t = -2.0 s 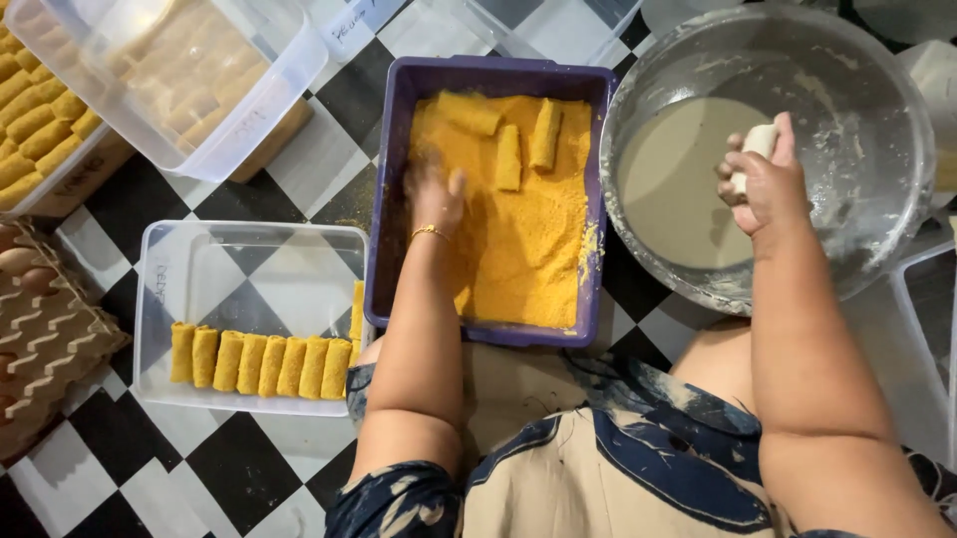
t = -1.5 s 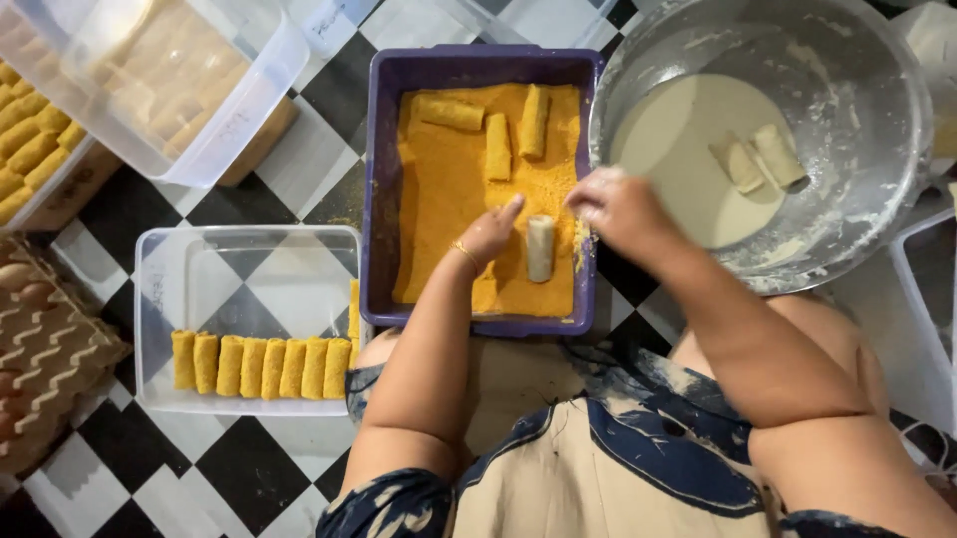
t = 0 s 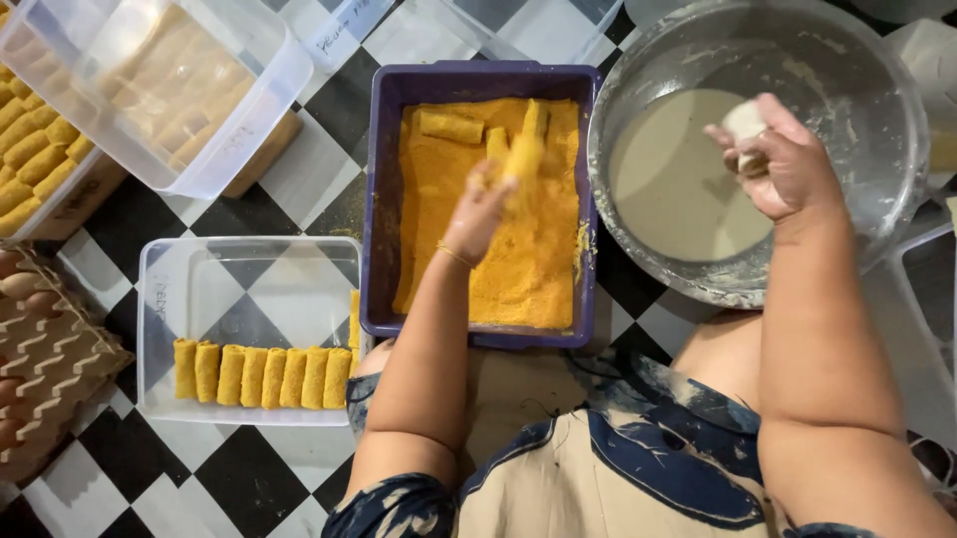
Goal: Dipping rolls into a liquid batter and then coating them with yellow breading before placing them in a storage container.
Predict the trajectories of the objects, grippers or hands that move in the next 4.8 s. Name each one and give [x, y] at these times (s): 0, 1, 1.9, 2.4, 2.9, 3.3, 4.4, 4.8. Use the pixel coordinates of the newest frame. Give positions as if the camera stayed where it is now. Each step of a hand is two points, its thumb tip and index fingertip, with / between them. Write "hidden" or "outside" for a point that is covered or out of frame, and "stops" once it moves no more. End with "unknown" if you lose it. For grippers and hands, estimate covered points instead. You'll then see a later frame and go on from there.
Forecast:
small filled roll: [525, 154] [493, 130] stops
small filled roll: [746, 131] [544, 254] [574, 144] [563, 135] stops
small filled roll: hidden [785, 161] [801, 159] [776, 150] [575, 255] [575, 255] [545, 246] [473, 170]
left hand: [508, 187]/[497, 168] [523, 217]/[510, 219] [531, 209]/[519, 195] [505, 196]/[488, 179] [558, 199]/[531, 221] [535, 222]/[516, 212] [546, 266]/[537, 243] [483, 180]/[448, 169]
right hand: [745, 152]/[759, 98] [785, 172]/[803, 157] [825, 133]/[830, 130] [784, 126]/[793, 110] [592, 224]/[588, 222] outside unknown

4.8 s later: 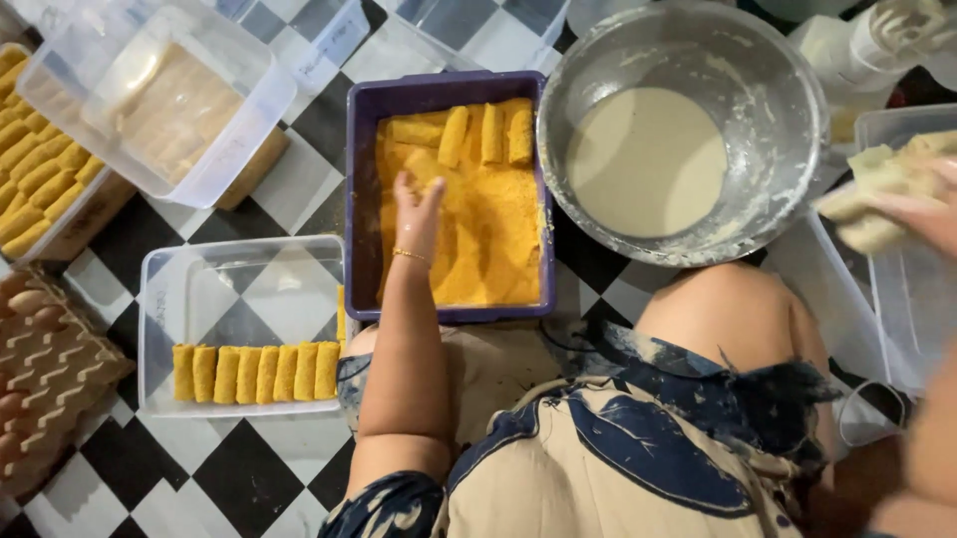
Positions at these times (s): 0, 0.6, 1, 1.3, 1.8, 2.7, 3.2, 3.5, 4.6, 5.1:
small filled roll: [423, 169] [377, 182] stops
small filled roll: hidden hidden [657, 164] [689, 135] [700, 135] [535, 233] [479, 231] [402, 178] stops
small filled roll: hidden hidden [653, 142] [653, 142] [653, 142] [653, 142] [653, 154] [651, 154] [498, 253] [509, 246]
left hand: [442, 182]/[408, 175] [446, 198]/[429, 186] [446, 197]/[429, 184] [446, 200]/[432, 190] [457, 205]/[448, 196] [473, 291]/[491, 256] [490, 255]/[466, 235] [473, 218]/[478, 222] [490, 237]/[483, 249] [489, 228]/[477, 239]

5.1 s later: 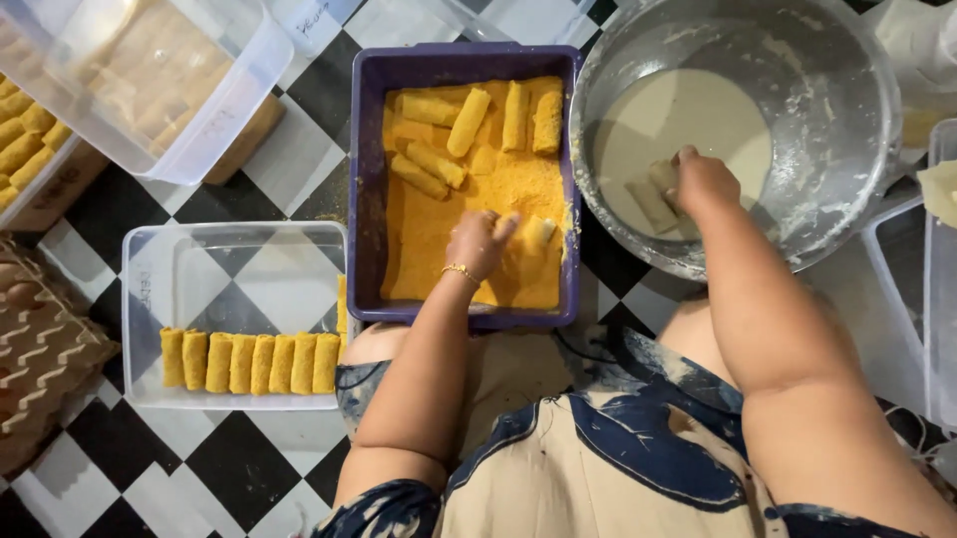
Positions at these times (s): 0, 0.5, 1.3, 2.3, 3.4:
small filled roll: [535, 241] [537, 236] [513, 238] [492, 146] [492, 146]
small filled roll: [668, 182] [692, 142] [730, 143] [529, 123] [529, 123]
small filled roll: [650, 205] [650, 205] [650, 205] [656, 192] [658, 163]
left hand: [517, 222]/[503, 231] [542, 257]/[518, 248] [514, 264]/[509, 251] [526, 231]/[502, 230] [529, 238]/[515, 216]
right hand: [674, 195]/[681, 167] [692, 145]/[705, 144] [731, 129]/[758, 100] [654, 212]/[657, 190] [658, 135]/[643, 151]

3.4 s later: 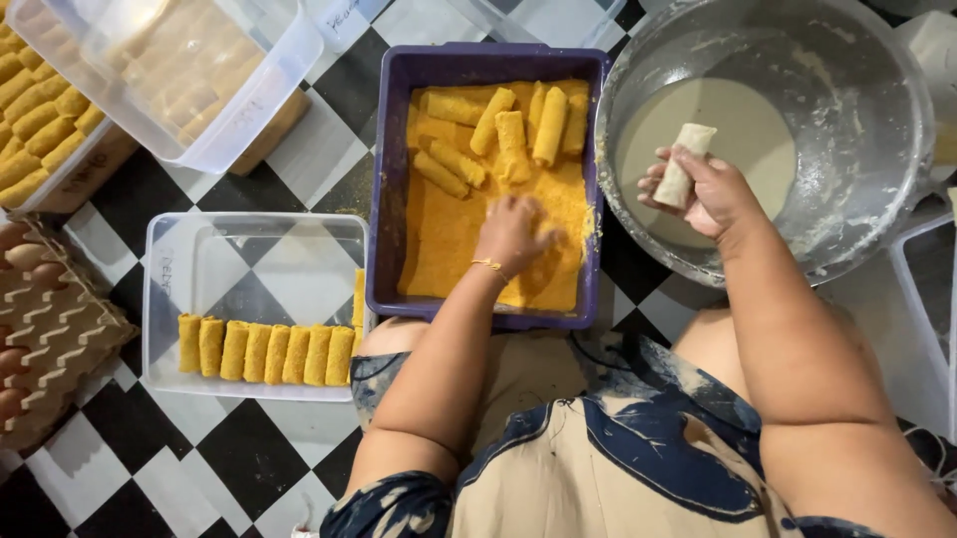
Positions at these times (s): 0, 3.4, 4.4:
small filled roll: [683, 164] [464, 136] [464, 136]
left hand: [548, 235]/[535, 213] [493, 177]/[480, 170] [496, 161]/[490, 155]
right hand: [686, 136]/[669, 152] outside [665, 187]/[670, 175]

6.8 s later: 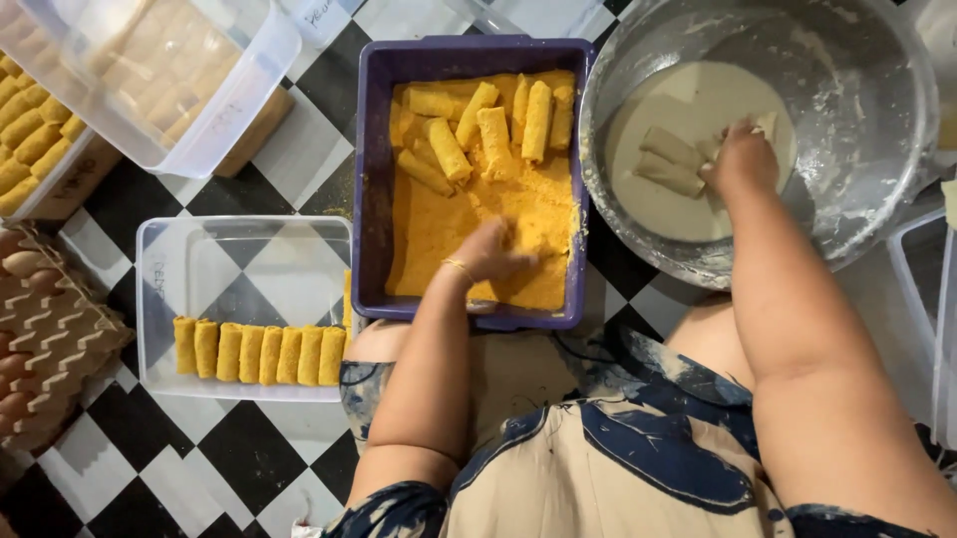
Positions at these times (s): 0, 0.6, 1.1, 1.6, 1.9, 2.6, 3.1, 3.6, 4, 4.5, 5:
small filled roll: [520, 248] [506, 111] stops
small filled roll: [719, 155] [754, 127] [544, 238] [521, 253] [516, 262] [468, 158] stops
small filled roll: [763, 129] [763, 129] [763, 129] [753, 146] [751, 129] [537, 258] [526, 255] [520, 259] [519, 249] [474, 181] [441, 234]
small filled roll: [668, 175] [668, 175] [668, 175] [668, 175] [668, 175] [668, 175] [653, 168] [670, 141] [706, 146] [731, 134] [522, 257]
left hand: [532, 259]/[516, 237] [521, 246]/[498, 213] [551, 262]/[538, 240] [501, 218]/[491, 227] [529, 241]/[518, 235] [511, 229]/[499, 253] [511, 220]/[485, 221] [533, 270]/[515, 252] [499, 212]/[491, 227] [458, 180]/[436, 167] [541, 255]/[531, 248]
right hand: [708, 172]/[731, 140] [734, 126]/[764, 94] [589, 182]/[578, 174] [748, 157]/[775, 133] [745, 152]/[773, 124] [568, 243]/[560, 230] [662, 176]/[662, 163] [674, 137]/[677, 121] [744, 95]/[711, 114] [710, 128]/[745, 93] [577, 197]/[565, 189]

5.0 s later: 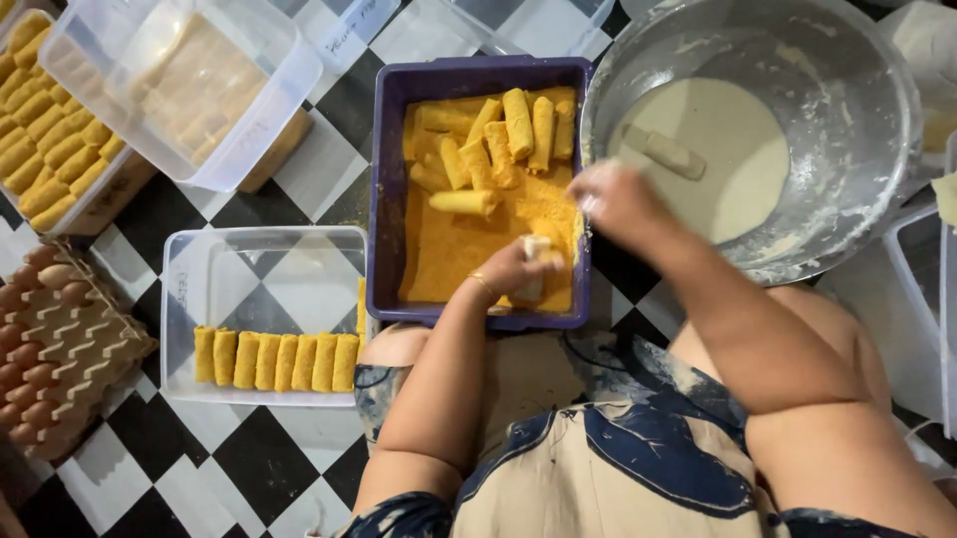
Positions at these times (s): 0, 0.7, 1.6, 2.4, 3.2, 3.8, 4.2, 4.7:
small filled roll: [532, 263] [536, 262] [523, 255] [467, 197] stops
small filled roll: [665, 151] [659, 160] [714, 160] [525, 247] [540, 253] [527, 260] [524, 220] [524, 220]
left hand: [552, 260]/[542, 254] [525, 218]/[538, 218] [521, 229]/[529, 224] [524, 224]/[525, 246] [510, 189]/[514, 208] [551, 259]/[529, 248] [519, 248]/[506, 247] [492, 260]/[474, 247]
right hand: [586, 202]/[575, 195] [670, 156]/[670, 152] [757, 107]/[721, 136] [566, 225]/[555, 217] [689, 191]/[689, 184] [698, 190]/[696, 182] stops

